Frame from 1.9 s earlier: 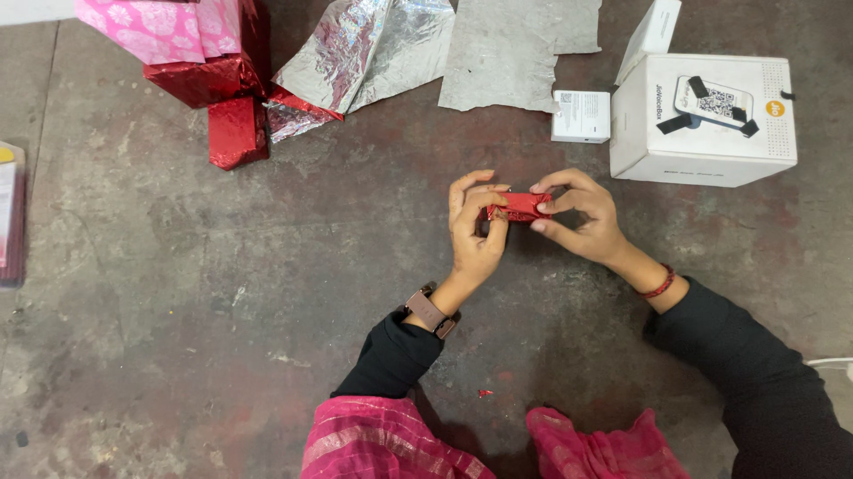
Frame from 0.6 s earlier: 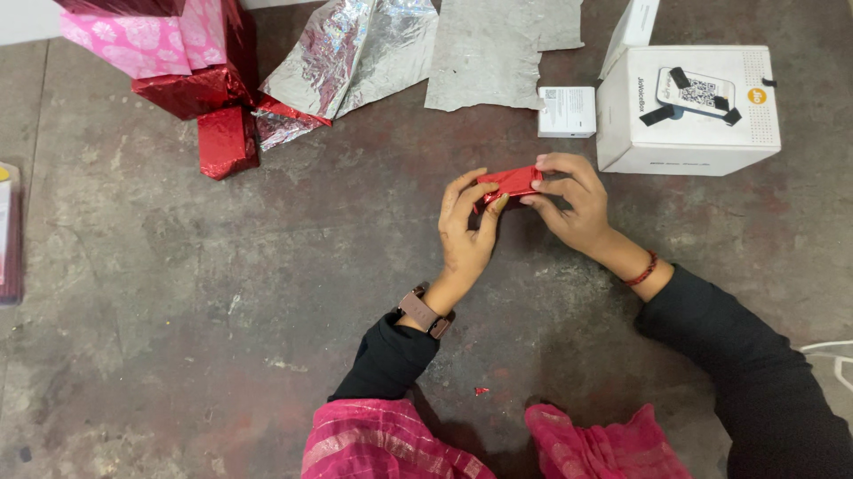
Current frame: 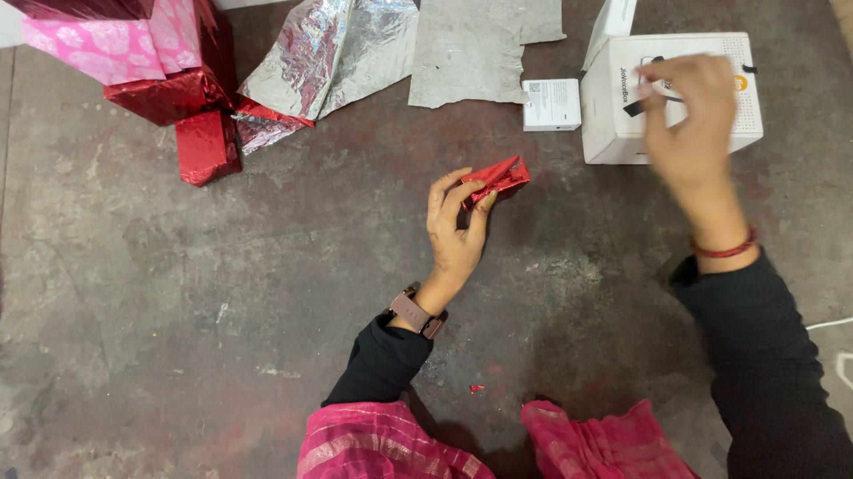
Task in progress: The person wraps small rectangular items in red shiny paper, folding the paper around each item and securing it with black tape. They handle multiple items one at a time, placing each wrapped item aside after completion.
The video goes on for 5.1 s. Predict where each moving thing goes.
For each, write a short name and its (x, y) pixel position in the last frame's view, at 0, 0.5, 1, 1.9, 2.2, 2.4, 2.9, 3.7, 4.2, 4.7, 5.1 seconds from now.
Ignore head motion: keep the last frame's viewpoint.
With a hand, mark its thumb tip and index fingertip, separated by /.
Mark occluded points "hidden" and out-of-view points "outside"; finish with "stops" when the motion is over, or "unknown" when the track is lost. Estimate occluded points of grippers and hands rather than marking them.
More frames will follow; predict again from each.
piece of black tape: (715, 106) (715, 106) (715, 106) (715, 106) (715, 106) (715, 106) (715, 111) (574, 139) (555, 147) hidden hidden
right hand: (647, 98)/(645, 86) (738, 101)/(724, 89) (764, 118)/(734, 99) (755, 114)/(735, 103) (759, 116)/(738, 108) (758, 114)/(740, 105) (731, 106)/(736, 105) (583, 159)/(570, 130) (556, 161)/(551, 137) (552, 154)/(541, 147) (542, 177)/(538, 175)

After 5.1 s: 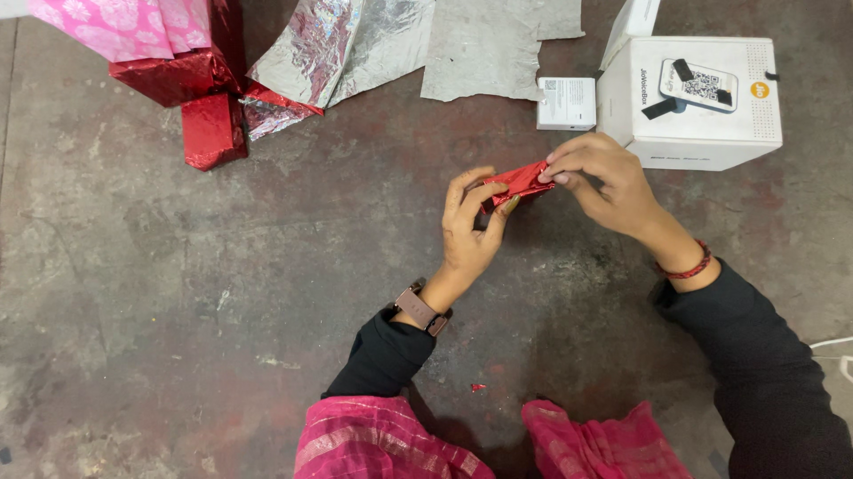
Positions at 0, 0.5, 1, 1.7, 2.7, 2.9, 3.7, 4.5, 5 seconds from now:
small red foil-wrapped box: (518, 184) (519, 185) (519, 188) (515, 191) (519, 181) (518, 181) (520, 185) (468, 157) (332, 156)
left hand: (507, 203)/(501, 186) (504, 208)/(513, 183) (507, 210)/(522, 191) (510, 208)/(516, 191) (507, 200)/(512, 186) (505, 199)/(512, 184) (504, 206)/(514, 190) (465, 181)/(433, 162) (327, 196)/(301, 176)
right hand: (555, 175)/(550, 172) (549, 193)/(546, 185) (550, 183)/(549, 175) (539, 202)/(531, 189) (549, 188)/(546, 180) (533, 190)/(534, 181) (525, 202)/(537, 189) (496, 199)/(499, 161) (372, 209)/(361, 173)

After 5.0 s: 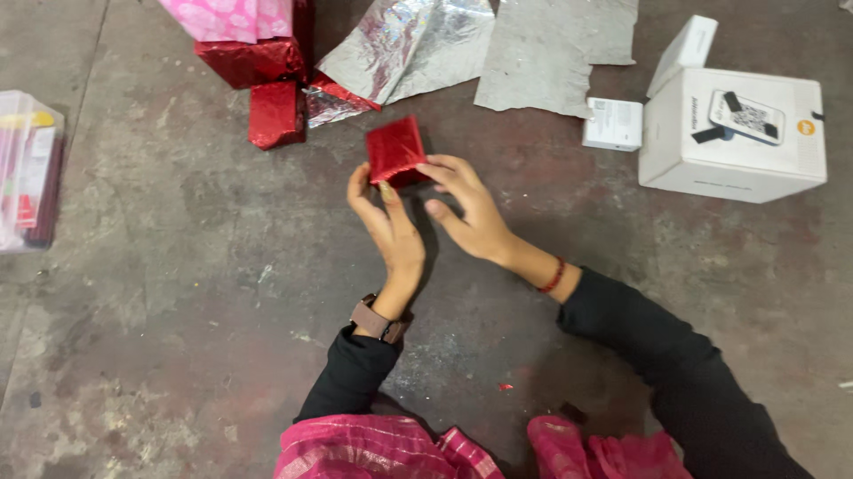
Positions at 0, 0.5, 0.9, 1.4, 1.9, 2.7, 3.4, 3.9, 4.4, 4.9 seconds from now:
small red foil-wrapped box: (396, 150) (268, 118) (262, 103) stops
red and silver foil sheet: (537, 56) (537, 56) (537, 56) (537, 56) (537, 56) (528, 81) (505, 142) (497, 169) (502, 182) (515, 182)
small white box with printed label: (612, 124) (612, 124) (612, 124) (612, 124) (612, 124) (612, 124) (613, 129) (589, 142) (574, 162) (536, 186)
left hand: (387, 186)/(364, 166) (258, 156)/(235, 139) (241, 171)/(249, 165) (285, 155)/(281, 134) (278, 156)/(266, 143) (440, 184)/(412, 156) (545, 239)/(527, 195) (513, 220)/(478, 186) (488, 234)/(516, 206) (504, 220)/(463, 173)
right hand: (429, 203)/(422, 168) (304, 169)/(296, 141) (300, 182)/(300, 152) (302, 181)/(298, 142) (305, 180)/(303, 144) (489, 165)/(528, 120) (570, 153)/(613, 118) (566, 153)/(609, 115) (560, 188)/(595, 138) (528, 222)/(543, 175)

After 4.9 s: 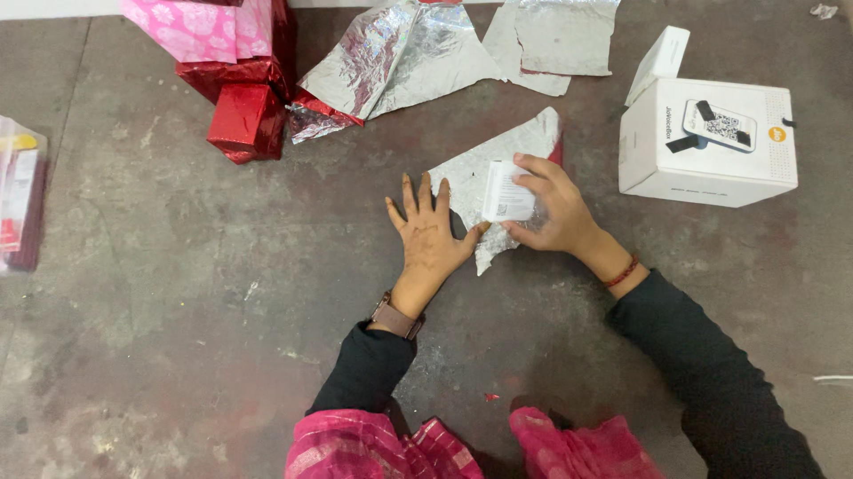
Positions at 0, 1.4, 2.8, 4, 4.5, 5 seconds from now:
red and silver foil sheet: (493, 188) (507, 186) (510, 197) (514, 195) stops
small white box with printed label: (510, 192) (497, 173) (493, 190) stops
left hand: (482, 226)/(440, 180) (459, 207)/(448, 184) (458, 207)/(449, 207) (487, 224)/(480, 195) stops
right hand: (503, 227)/(514, 180) (504, 199)/(494, 175) (498, 220)/(493, 198) (505, 226)/(504, 190) (557, 174)/(584, 164) (553, 177)/(572, 167)

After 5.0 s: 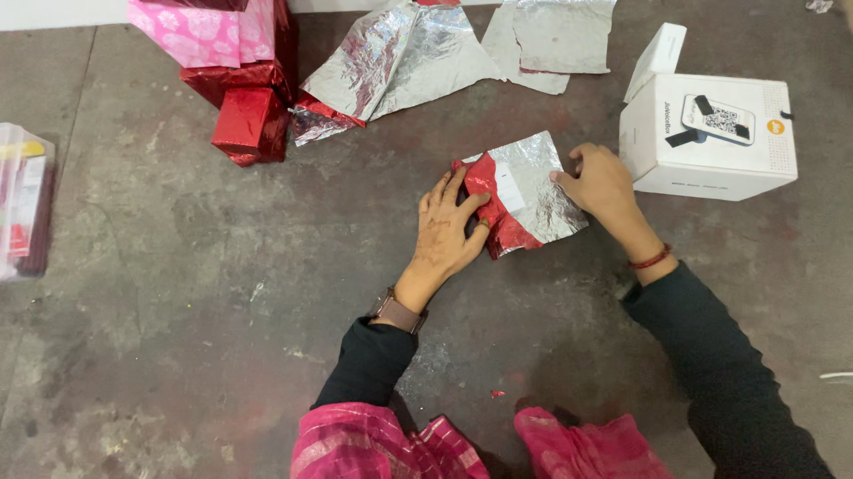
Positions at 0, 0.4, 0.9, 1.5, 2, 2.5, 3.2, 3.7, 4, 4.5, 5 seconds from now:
red and silver foil sheet: (521, 193) (525, 192) (509, 197) (503, 192) stops
left hand: (484, 224)/(485, 197) (486, 228)/(489, 198) (493, 239)/(501, 196) (502, 250)/(501, 200) (488, 231)/(498, 190) (493, 221)/(496, 201) stops
right hand: (554, 176)/(574, 166) (549, 167)/(570, 154) (530, 182)/(530, 176) (515, 215)/(512, 197) (516, 222)/(508, 195) (514, 213)/(518, 211) (767, 149)/(755, 130) (782, 153)/(748, 134) (770, 153)/(747, 132) (759, 146)/(749, 131) (734, 133)/(736, 132)

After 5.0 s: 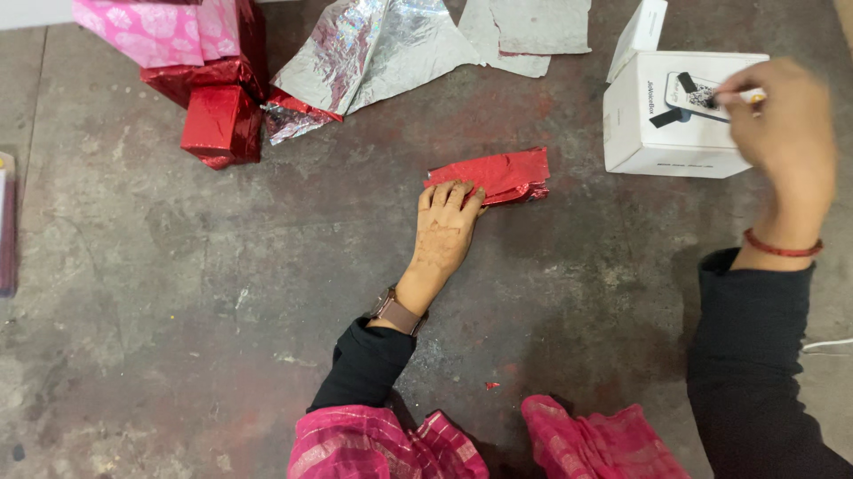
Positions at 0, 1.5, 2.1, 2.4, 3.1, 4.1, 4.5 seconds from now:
red and silver foil sheet: (489, 178) (485, 186) (486, 185) (485, 186) (484, 185) (488, 147) (467, 176)
small white box with printed label: (488, 181) (485, 188) (486, 187) (485, 188) (484, 188) (490, 150) (467, 178)
piece of black tape: (713, 100) hidden hidden hidden (495, 199) (488, 176) hidden
left hand: (481, 211)/(480, 190) (481, 216)/(487, 203) (481, 215)/(487, 202) (486, 215)/(487, 201) (487, 215)/(486, 200) (473, 195)/(420, 159) (467, 195)/(455, 169)
right hand: (722, 104)/(723, 103) (510, 193)/(506, 191) (495, 193)/(515, 162) (494, 197)/(513, 166) (496, 210)/(512, 172) (480, 198)/(522, 135) (473, 220)/(510, 179)

